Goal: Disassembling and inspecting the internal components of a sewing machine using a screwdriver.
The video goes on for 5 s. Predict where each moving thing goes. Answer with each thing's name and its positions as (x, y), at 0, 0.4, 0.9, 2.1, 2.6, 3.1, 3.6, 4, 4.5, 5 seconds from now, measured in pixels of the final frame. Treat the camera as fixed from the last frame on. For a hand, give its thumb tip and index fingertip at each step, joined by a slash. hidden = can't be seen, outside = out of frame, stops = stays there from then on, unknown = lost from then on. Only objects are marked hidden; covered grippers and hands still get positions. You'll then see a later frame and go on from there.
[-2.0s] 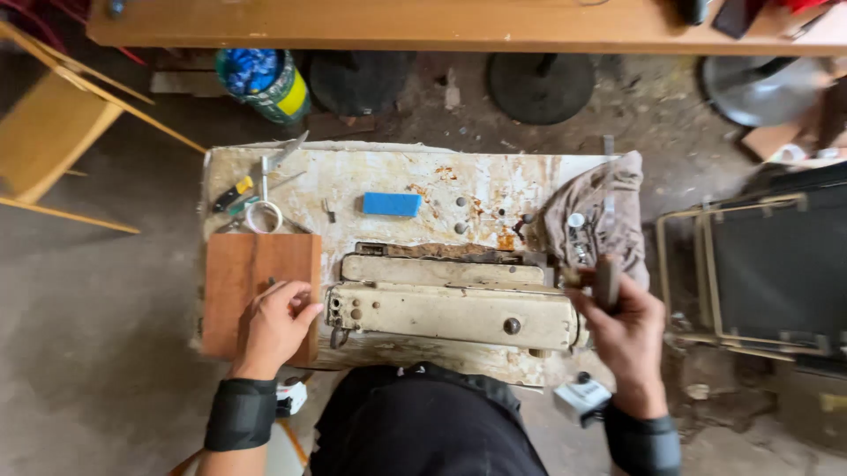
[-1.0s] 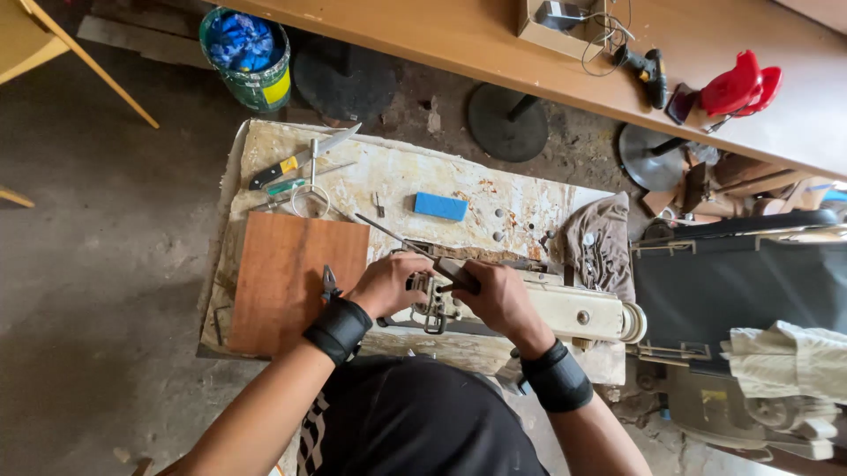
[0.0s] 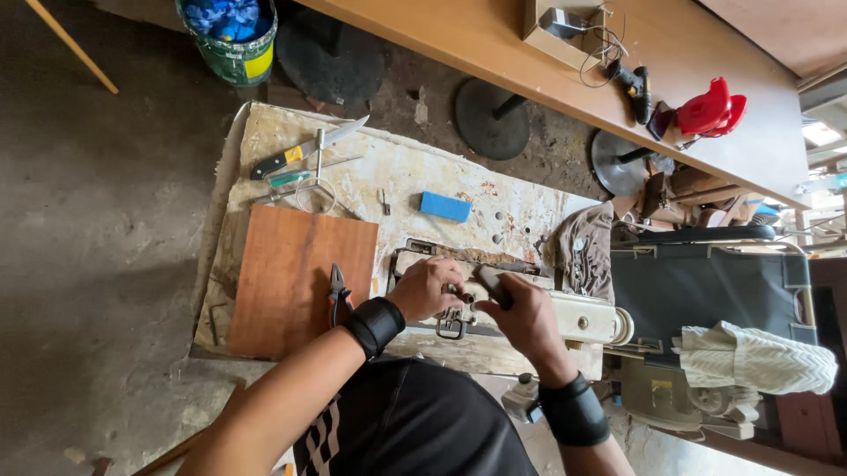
long screwdriver with dark handle: (484, 276) (447, 275) (447, 279) (441, 274) (450, 277) (440, 270) (437, 296) (434, 289) (430, 281) (426, 272)
left hand: (461, 305)/(458, 293) (462, 300)/(454, 290) (460, 300)/(456, 283) (460, 304)/(456, 289) (457, 299)/(457, 285) (418, 309)/(421, 298) (424, 287)/(429, 285) (415, 281)/(422, 279) (416, 276)/(421, 275) (434, 292)/(433, 279)
right hand: (475, 307)/(496, 296) (465, 306)/(477, 301) (462, 311)/(480, 298) (454, 302)/(473, 302) (464, 305)/(474, 286) (457, 305)/(469, 296) (460, 303)/(460, 297) (450, 295)/(452, 297) (448, 290)/(450, 288) (455, 308)/(465, 300)

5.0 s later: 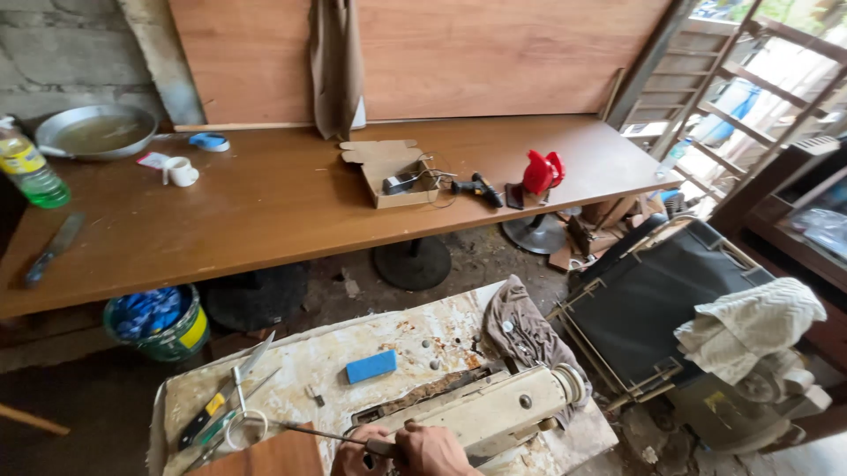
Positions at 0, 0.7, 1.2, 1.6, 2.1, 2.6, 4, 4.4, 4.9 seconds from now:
long screwdriver with dark handle: (355, 442) (371, 442) (375, 434) (375, 434) (362, 442) (362, 441) (360, 445) (364, 443) (367, 437)
left hand: (390, 453)/(384, 441) (394, 457)/(386, 437) (393, 459)/(390, 447) (396, 461)/(394, 445) (392, 457)/(388, 439) (394, 458)/(389, 439) (390, 459)/(388, 440) (389, 457)/(378, 450) (391, 460)/(382, 465)

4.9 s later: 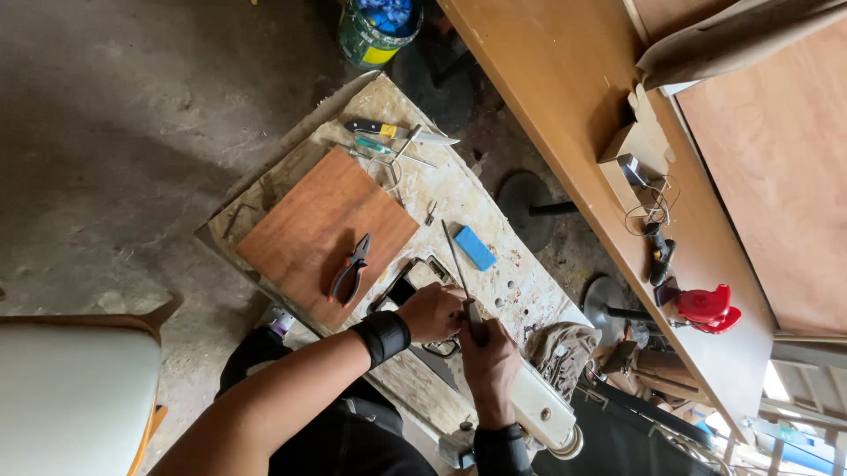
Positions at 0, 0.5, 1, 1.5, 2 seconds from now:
long screwdriver with dark handle: (467, 296) (481, 296) (520, 330) stops
left hand: (460, 326)/(452, 320) (472, 337)/(472, 317) (473, 350)/(482, 318) (466, 332)/(470, 308) (468, 328)/(471, 306)
right hand: (463, 324)/(477, 333) (472, 327)/(487, 327) (501, 353)/(501, 367) stops

